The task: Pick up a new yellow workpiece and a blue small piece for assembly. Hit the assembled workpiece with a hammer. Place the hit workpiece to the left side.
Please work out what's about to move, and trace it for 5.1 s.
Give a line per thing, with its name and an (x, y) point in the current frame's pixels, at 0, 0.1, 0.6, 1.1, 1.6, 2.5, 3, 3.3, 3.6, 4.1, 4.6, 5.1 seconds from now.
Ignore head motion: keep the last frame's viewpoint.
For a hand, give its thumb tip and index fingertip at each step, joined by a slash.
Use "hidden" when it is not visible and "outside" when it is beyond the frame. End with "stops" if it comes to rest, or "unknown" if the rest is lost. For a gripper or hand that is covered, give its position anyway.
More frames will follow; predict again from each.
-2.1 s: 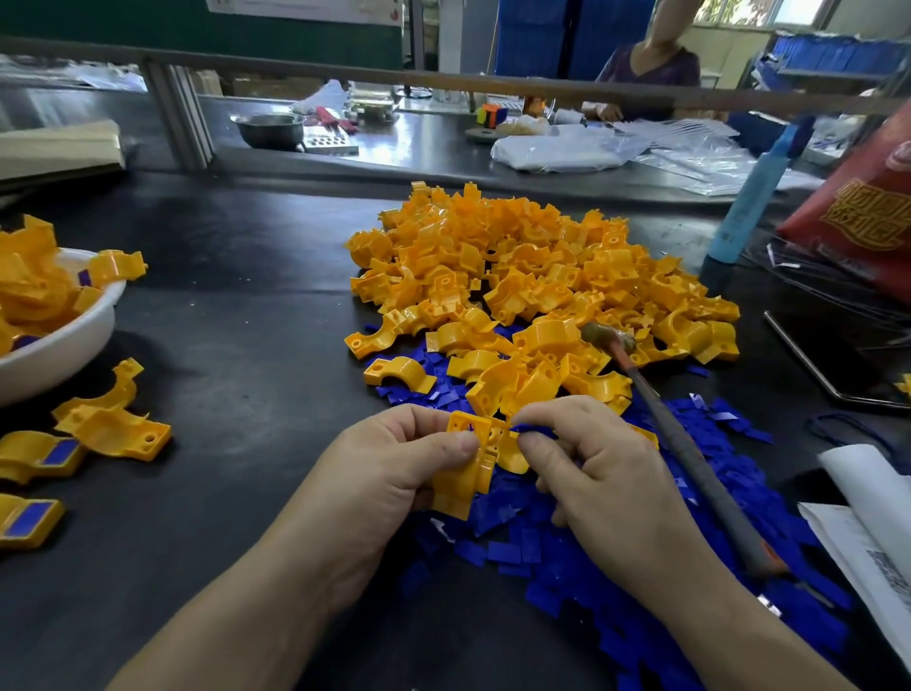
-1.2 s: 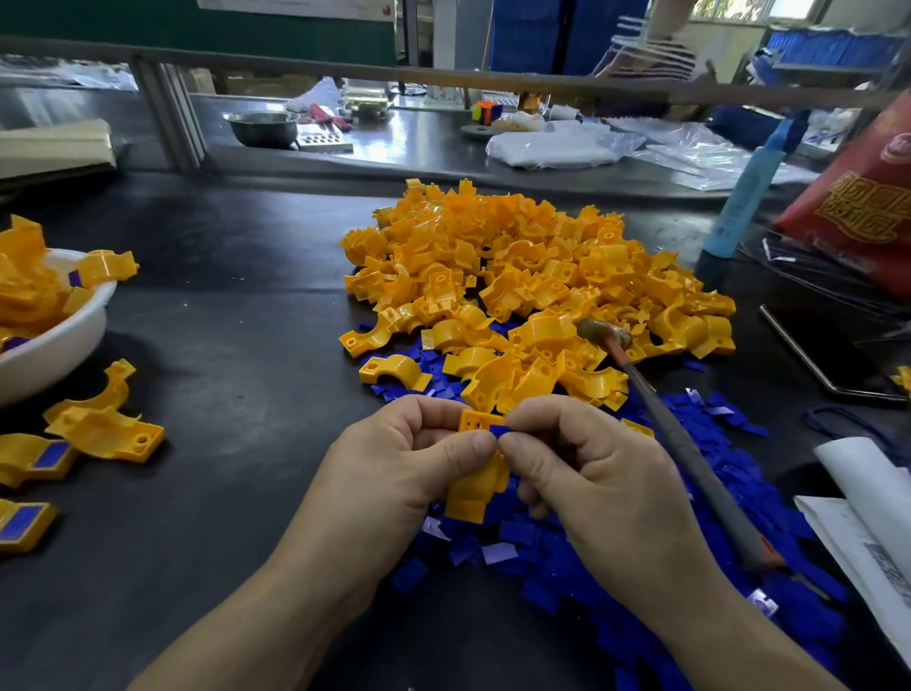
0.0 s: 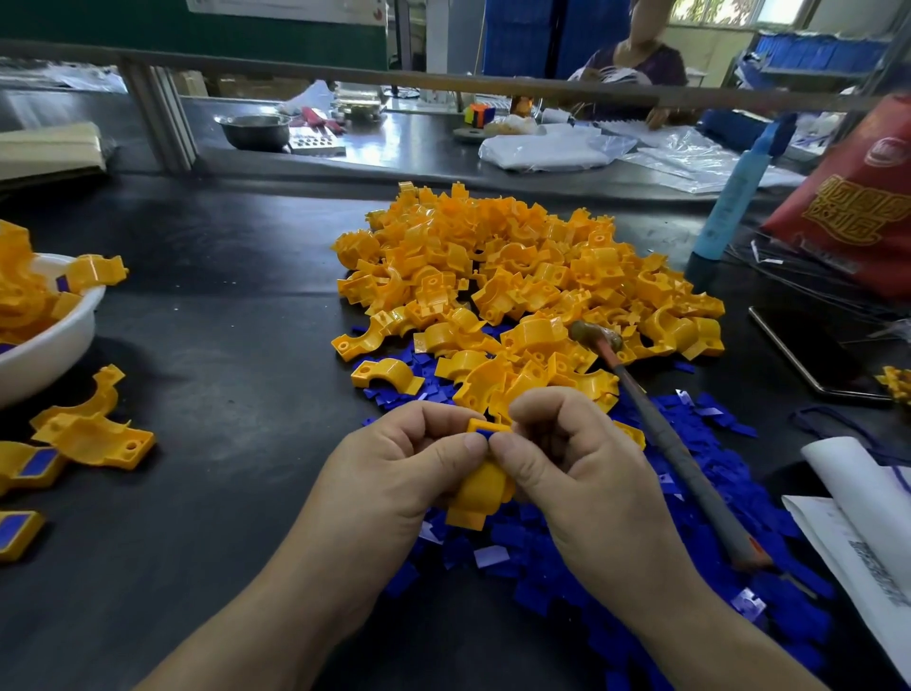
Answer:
small hammer with grey and red handle: (666, 439) (666, 439) (666, 439) (657, 418) (491, 403) (426, 449) (515, 392) (650, 391) (636, 394) (656, 416) stops
yellow plastic pipe clamp: (480, 479) (479, 479) (469, 480) (333, 445) (340, 428) (343, 435) (341, 433) (123, 308) (96, 367) (51, 465) stops
yellow plastic pipe clamp: (501, 448) (501, 448) (501, 448) (501, 448) (501, 448) (501, 448) (501, 448) (501, 448) (501, 448) (504, 430) (488, 415) (406, 418)
small blue plastic insert: (485, 435) (484, 433) (482, 439) (349, 430) (351, 410) (353, 423) (350, 422) hidden hidden hidden hidden hidden
left hand: (480, 441)/(485, 424) (479, 439)/(482, 424) (468, 435)/(478, 427) (346, 406)/(329, 408) (370, 441)/(315, 404) (343, 438)/(316, 415) (339, 439)/(317, 416) (103, 313)/(163, 310) (26, 348)/(127, 339) (342, 343)/(368, 364) (494, 460)/(492, 397) (399, 396)/(404, 376)
right hand: (502, 447)/(498, 416) (503, 444)/(483, 415) (501, 443)/(479, 424) (651, 448)/(654, 420) (514, 445)/(491, 386) (450, 467)/(422, 395) (527, 438)/(509, 394) (657, 418)/(662, 372) (636, 412)/(651, 377) (502, 449)/(496, 420) (514, 417)/(481, 398) (468, 523)/(488, 430)

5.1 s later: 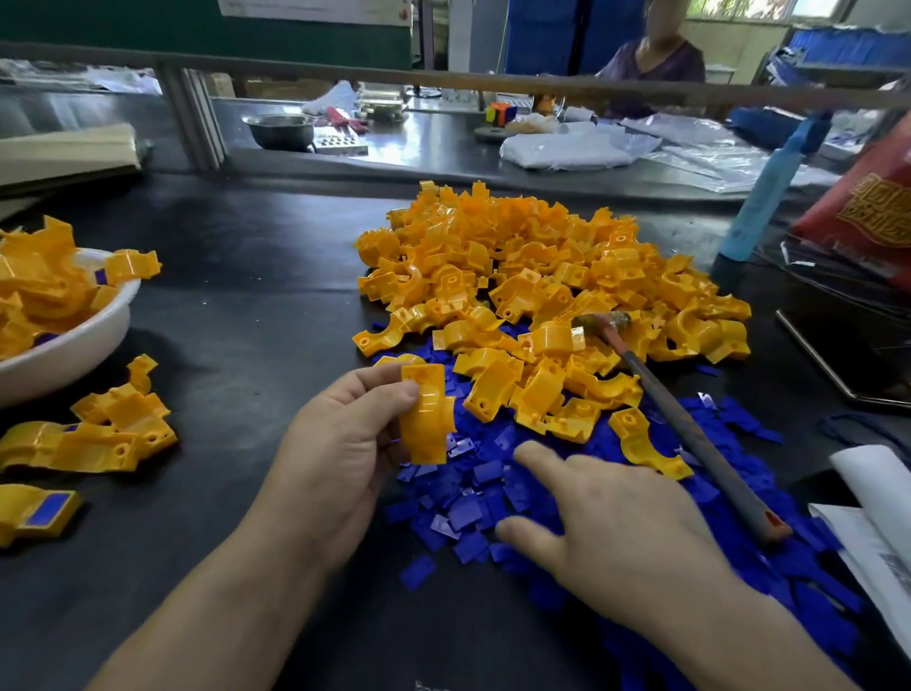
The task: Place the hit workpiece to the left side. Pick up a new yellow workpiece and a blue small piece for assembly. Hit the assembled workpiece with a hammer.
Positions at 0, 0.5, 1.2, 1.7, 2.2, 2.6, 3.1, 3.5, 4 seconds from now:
small hammer with grey and red handle: (678, 419) (678, 419) (678, 419) (678, 419) (678, 419) (678, 419) (677, 414) (626, 362) (516, 431)
yellow plastic pipe clamp: (426, 413) (452, 435) (487, 466) (499, 475) (504, 481) (434, 449) (355, 423) (361, 423) (361, 432)
small blue plastic insert: hidden hidden (502, 436) (505, 434) (506, 435) (432, 421) (375, 411) (375, 410) (379, 420)
left hand: (419, 391)/(424, 372) (454, 426)/(450, 397) (503, 459)/(497, 419) (517, 446)/(507, 425) (502, 444)/(507, 435) (443, 407)/(447, 405) (386, 425)/(337, 394) (371, 431)/(348, 400) (370, 446)/(355, 413)
right hand: (486, 518)/(506, 428) (507, 457)/(515, 458) (516, 441)/(502, 441) (513, 437)/(498, 413) (527, 446)/(497, 421) (576, 403)/(577, 343) (681, 426)/(679, 393) (627, 388)/(607, 363) (531, 454)/(509, 429)

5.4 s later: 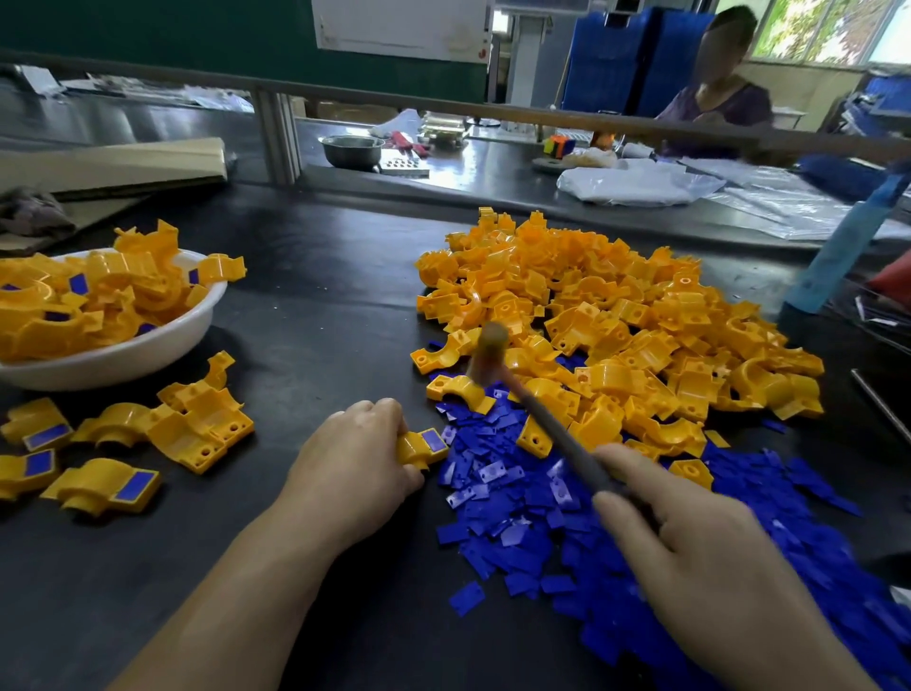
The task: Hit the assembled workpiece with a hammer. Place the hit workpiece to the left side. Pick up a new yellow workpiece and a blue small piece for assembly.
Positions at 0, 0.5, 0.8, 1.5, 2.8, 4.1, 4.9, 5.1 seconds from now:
small hammer with grey and red handle: (584, 463) (737, 447) (735, 453) (760, 480) stops
yellow plastic pipe clamp: (416, 447) (244, 331) (214, 359) (132, 434) stops
yellow plastic pipe clamp: hidden hidden hidden (658, 453) (511, 464) (567, 519) (582, 520) (584, 524)
small blue plastic insert: (433, 440) (355, 446) (300, 451) (137, 463) stops
left hand: (425, 457)/(406, 426) (246, 322)/(279, 324) unknown
right hand: (588, 491)/(567, 441) (746, 465)/(749, 423) (710, 456)/(722, 422) (654, 434)/(642, 423) (580, 487)/(576, 483) (578, 470)/(562, 446) (595, 479)/(561, 452) (597, 479)/(565, 455)

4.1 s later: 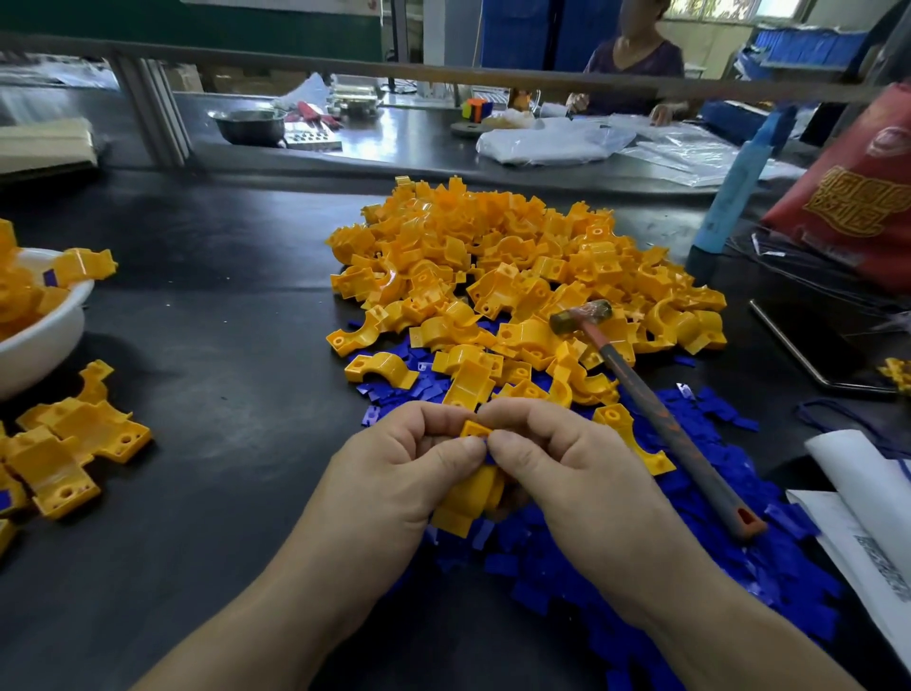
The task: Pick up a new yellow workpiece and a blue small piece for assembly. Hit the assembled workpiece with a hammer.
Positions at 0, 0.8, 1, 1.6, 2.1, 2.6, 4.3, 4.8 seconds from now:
small hammer with grey and red handle: (658, 413) (658, 413) (658, 413) (651, 406) (612, 347) (448, 479) (656, 409) (656, 409)
yellow plastic pipe clamp: (468, 484) (476, 484) (476, 488) (331, 444) (333, 424) (329, 424) (86, 409) (86, 409)
small blue plastic insert: (484, 443) (480, 437) (482, 438) (343, 424) (345, 416) (340, 411) hidden hidden
left hand: (474, 447)/(481, 423) (472, 442)/(484, 431) (468, 439)/(477, 428) (331, 398)/(339, 407) (344, 428)/(314, 405) (347, 424)/(317, 406) (119, 333)/(202, 339) (387, 372)/(403, 386)
right hand: (489, 432)/(470, 409) (498, 438)/(464, 415) (500, 438)/(467, 418) (652, 427)/(649, 386) (594, 369)/(576, 349) (448, 490)/(428, 414) (546, 421)/(564, 372) (541, 409)/(524, 394)

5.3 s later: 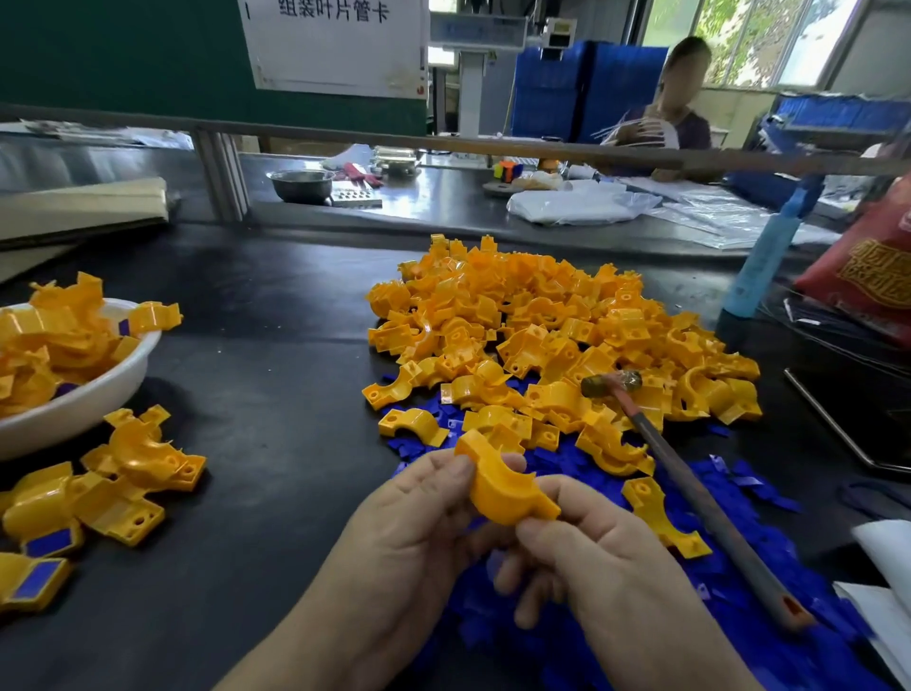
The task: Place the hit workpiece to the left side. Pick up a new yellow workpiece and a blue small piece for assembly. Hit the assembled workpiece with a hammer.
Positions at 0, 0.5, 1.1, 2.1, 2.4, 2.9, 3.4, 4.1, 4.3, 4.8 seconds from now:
small hammer with grey and red handle: (689, 487) (689, 487) (689, 487) (689, 487) (689, 487) (689, 487) (680, 472) (477, 534) (475, 554) (463, 538)
yellow plastic pipe clamp: (504, 484) (455, 530) (474, 546) (523, 562) (518, 567) (429, 523) (352, 492) stops
small blue plastic insert: hidden hidden hidden (527, 515) (521, 510) (447, 478) (412, 480) (375, 482) (363, 477) (370, 481)
left hand: (478, 464)/(508, 466) (462, 479)/(474, 477) (481, 493)/(483, 484) (516, 519)/(517, 491) (511, 512)/(509, 498) (434, 458)/(434, 462) (399, 476)/(365, 453) (392, 495)/(363, 464) (388, 495)/(360, 467) (388, 490)/(361, 457)
right hand: (506, 510)/(487, 497) (500, 562)/(512, 529) (555, 498)/(540, 507) (527, 522)/(533, 481) (531, 520)/(517, 500) (587, 476)/(590, 429) (692, 491)/(684, 455) (490, 561)/(463, 508) (482, 560)/(461, 485) (477, 556)/(455, 472)

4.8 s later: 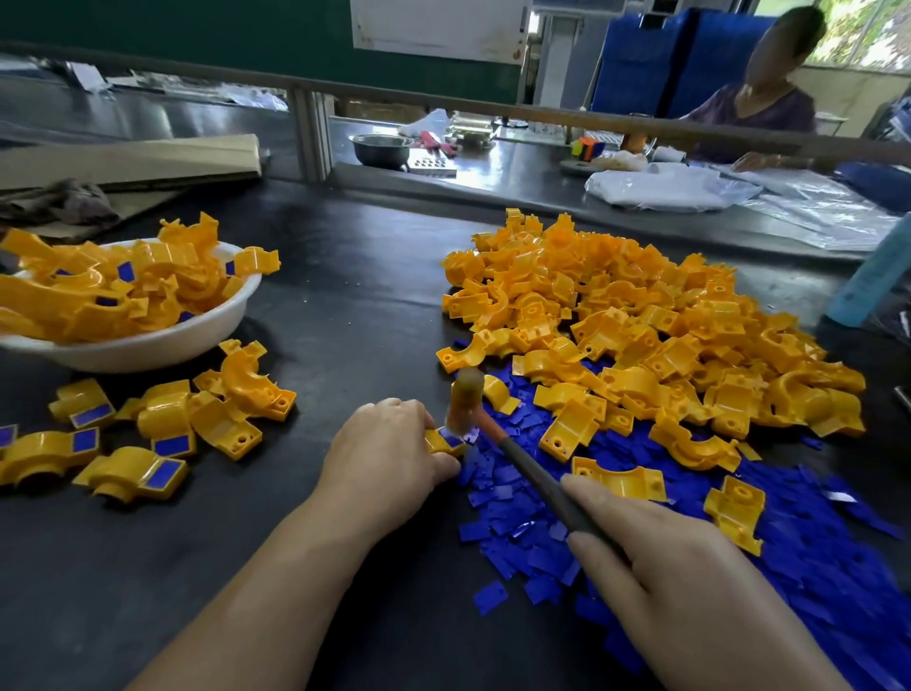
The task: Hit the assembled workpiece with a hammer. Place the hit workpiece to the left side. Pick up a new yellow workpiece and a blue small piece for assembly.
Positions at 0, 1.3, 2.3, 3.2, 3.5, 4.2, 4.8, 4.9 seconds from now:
small hammer with grey and red handle: (555, 496) (788, 488) stops
yellow plastic pipe clamp: (438, 442) (266, 414) stops
yellow plastic pipe clamp: (621, 482) (621, 482) (523, 444) (554, 490) (566, 504) (591, 520) (591, 531) (586, 530)
small blue plastic insert: (450, 435) hidden (252, 430) stops
small blue plastic insert: hidden hidden hidden hidden (635, 467) (608, 476) (605, 486) (603, 486)
left hand: (460, 448)/(434, 414) (278, 323)/(345, 328) (515, 407)/(527, 395) (570, 476)/(570, 437) (592, 492)/(577, 447) (606, 485)/(604, 461) (587, 481)/(602, 471) (586, 483)/(602, 470)
right hand: (560, 517)/(543, 435) (628, 505)/(630, 448) (606, 514)/(608, 435) (645, 467)/(623, 467) (637, 472)/(623, 462) (631, 486)/(611, 456) (628, 492)/(604, 461) (625, 495)/(601, 468)

